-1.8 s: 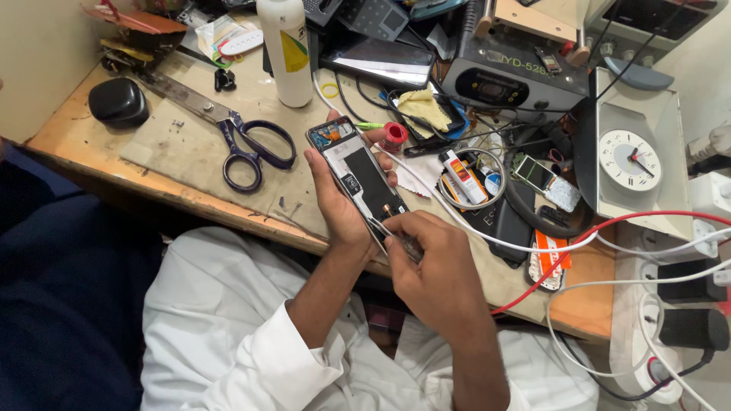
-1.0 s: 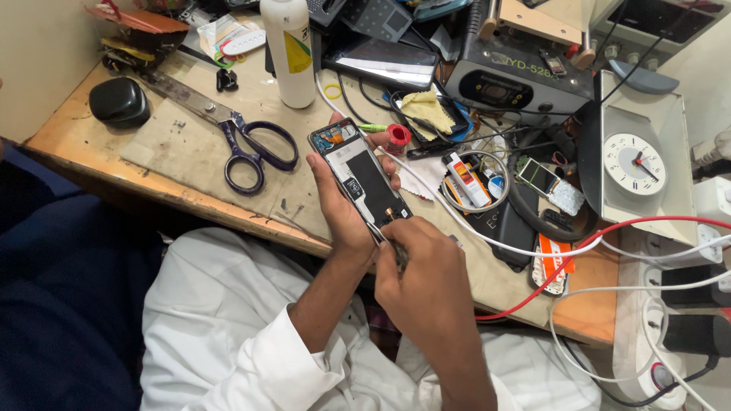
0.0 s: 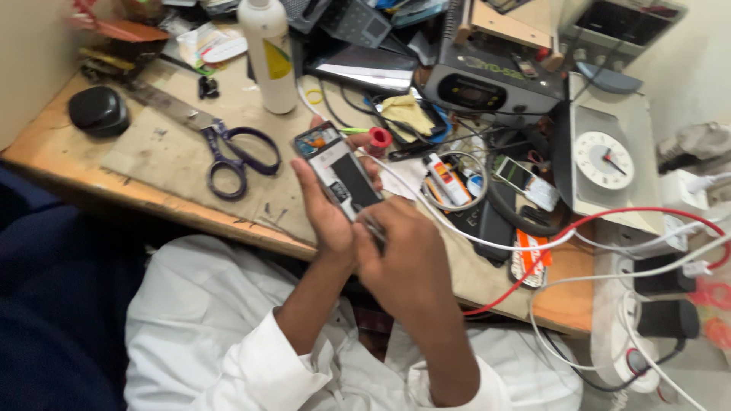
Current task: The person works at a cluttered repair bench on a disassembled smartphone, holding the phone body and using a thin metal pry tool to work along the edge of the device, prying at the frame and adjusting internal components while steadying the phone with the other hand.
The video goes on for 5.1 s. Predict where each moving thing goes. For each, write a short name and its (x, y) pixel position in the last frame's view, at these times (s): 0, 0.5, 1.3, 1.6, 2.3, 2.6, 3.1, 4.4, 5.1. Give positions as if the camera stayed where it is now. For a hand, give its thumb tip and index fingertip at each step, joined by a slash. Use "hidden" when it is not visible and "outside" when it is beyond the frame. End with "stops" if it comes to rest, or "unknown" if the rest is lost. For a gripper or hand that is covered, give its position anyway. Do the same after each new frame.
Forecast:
thin metal pry tool: (376, 232) (369, 223) (390, 259) (381, 250) (372, 236) (373, 231) (428, 232) (397, 248) (400, 262)
right hand: (357, 227)/(363, 220) (353, 228)/(368, 224) (379, 263)/(362, 230) (365, 245)/(365, 220) (362, 244)/(368, 223) (365, 232)/(370, 215) (392, 227)/(399, 202) (379, 243)/(382, 231) (383, 256)/(385, 244)

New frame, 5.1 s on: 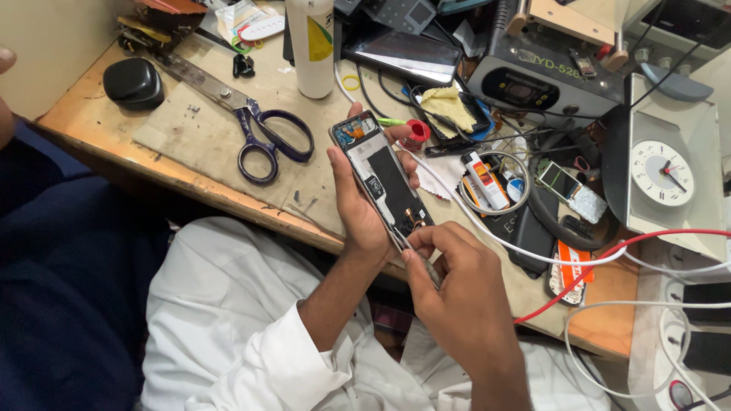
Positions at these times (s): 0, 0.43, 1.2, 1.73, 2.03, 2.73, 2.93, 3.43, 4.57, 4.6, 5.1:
thin metal pry tool: (425, 264) (415, 260) (412, 235) (416, 234) (428, 233) (416, 242) (409, 252) (402, 249) (424, 252) stops
right hand: (407, 256)/(411, 243) (396, 248)/(403, 236) (394, 232)/(403, 226) (396, 227)/(407, 226) (408, 227)/(415, 232) (397, 237)/(400, 222) (396, 251)/(394, 227) (396, 255)/(393, 227) (402, 246)/(405, 227) stops

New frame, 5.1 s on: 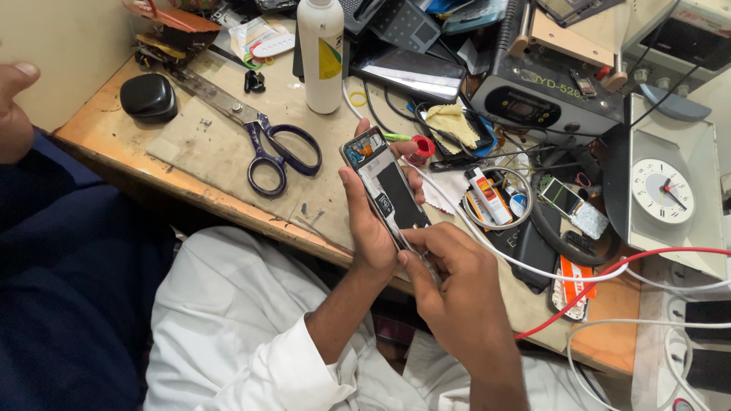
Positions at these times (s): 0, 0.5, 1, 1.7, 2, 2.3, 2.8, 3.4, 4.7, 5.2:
thin metal pry tool: (426, 263) (428, 263) (428, 265) (432, 267) (433, 268) (429, 267) (425, 250) (411, 243) (391, 218) (374, 187)
left hand: (336, 169)/(366, 120) (336, 169)/(367, 118) (337, 169)/(368, 118) (337, 173)/(370, 117) (337, 174)/(372, 117) (336, 175)/(371, 117) (337, 171)/(370, 118) (337, 166)/(371, 123) (340, 173)/(376, 129) (345, 176)/(380, 129)
right hand: (404, 256)/(406, 238) (405, 257)/(404, 238) (403, 256)/(404, 238) (406, 258)/(405, 244) (405, 258)/(405, 246) (403, 258)/(405, 245) (403, 246)/(404, 237) (397, 240)/(399, 226) (370, 203)/(374, 189) (364, 186)/(370, 189)

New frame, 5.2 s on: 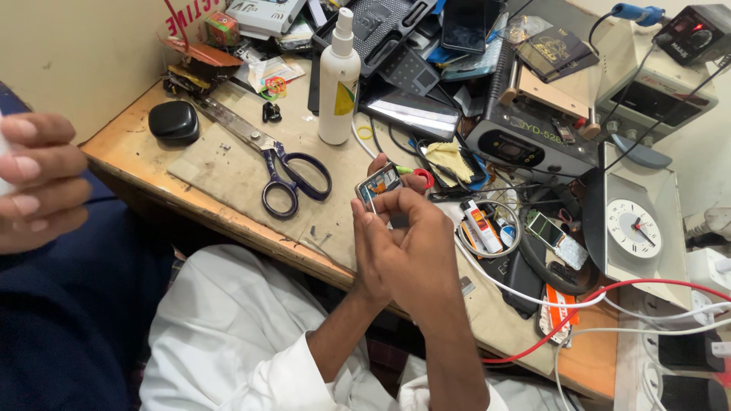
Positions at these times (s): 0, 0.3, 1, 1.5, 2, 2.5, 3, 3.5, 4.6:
disassembled smartphone: (395, 220) (394, 221) (394, 223) (409, 225) (389, 257) (382, 232) stops
thin metal pry tool: (376, 213) (373, 211) (377, 207) (460, 272) (445, 288) (460, 278) (438, 306) (433, 312) (422, 314)
left hand: (349, 202)/(382, 161) (355, 210)/(379, 163) (355, 203)/(382, 163) (356, 189)/(392, 154) (310, 196)/(376, 218) (383, 246)/(386, 213) (376, 309)/(376, 232) (373, 318)/(385, 263) (375, 311)/(383, 262)
right hand: (367, 213)/(372, 216) (357, 206)/(367, 216) (362, 208)/(373, 216) (410, 275)/(442, 234) (427, 287)/(414, 251) (440, 278)/(443, 258) (430, 314)/(425, 298) (432, 320)/(425, 305) (413, 320)/(409, 303)

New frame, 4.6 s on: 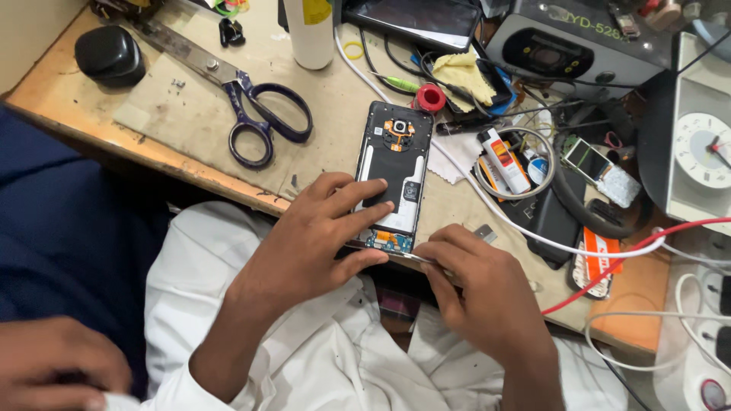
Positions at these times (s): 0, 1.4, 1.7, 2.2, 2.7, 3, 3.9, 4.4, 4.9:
right hand: (424, 271)/(419, 253) (432, 262)/(432, 252) (430, 265)/(431, 256) (432, 262)/(434, 253) (434, 259)/(437, 251) (431, 265)/(438, 255) (433, 265)/(436, 256) (429, 266)/(439, 257) (426, 267)/(436, 257)

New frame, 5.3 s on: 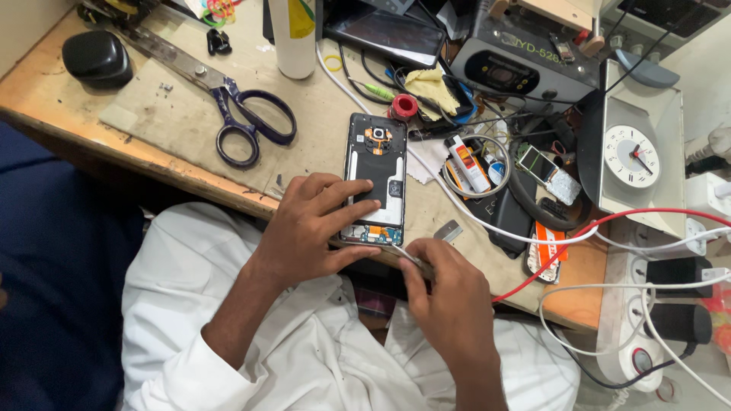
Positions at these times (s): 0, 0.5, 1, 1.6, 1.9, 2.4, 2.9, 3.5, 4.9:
thin metal pry tool: (416, 261) (414, 265) (417, 265) (407, 257) (409, 256) (403, 254) (400, 256) (408, 267) (398, 259)

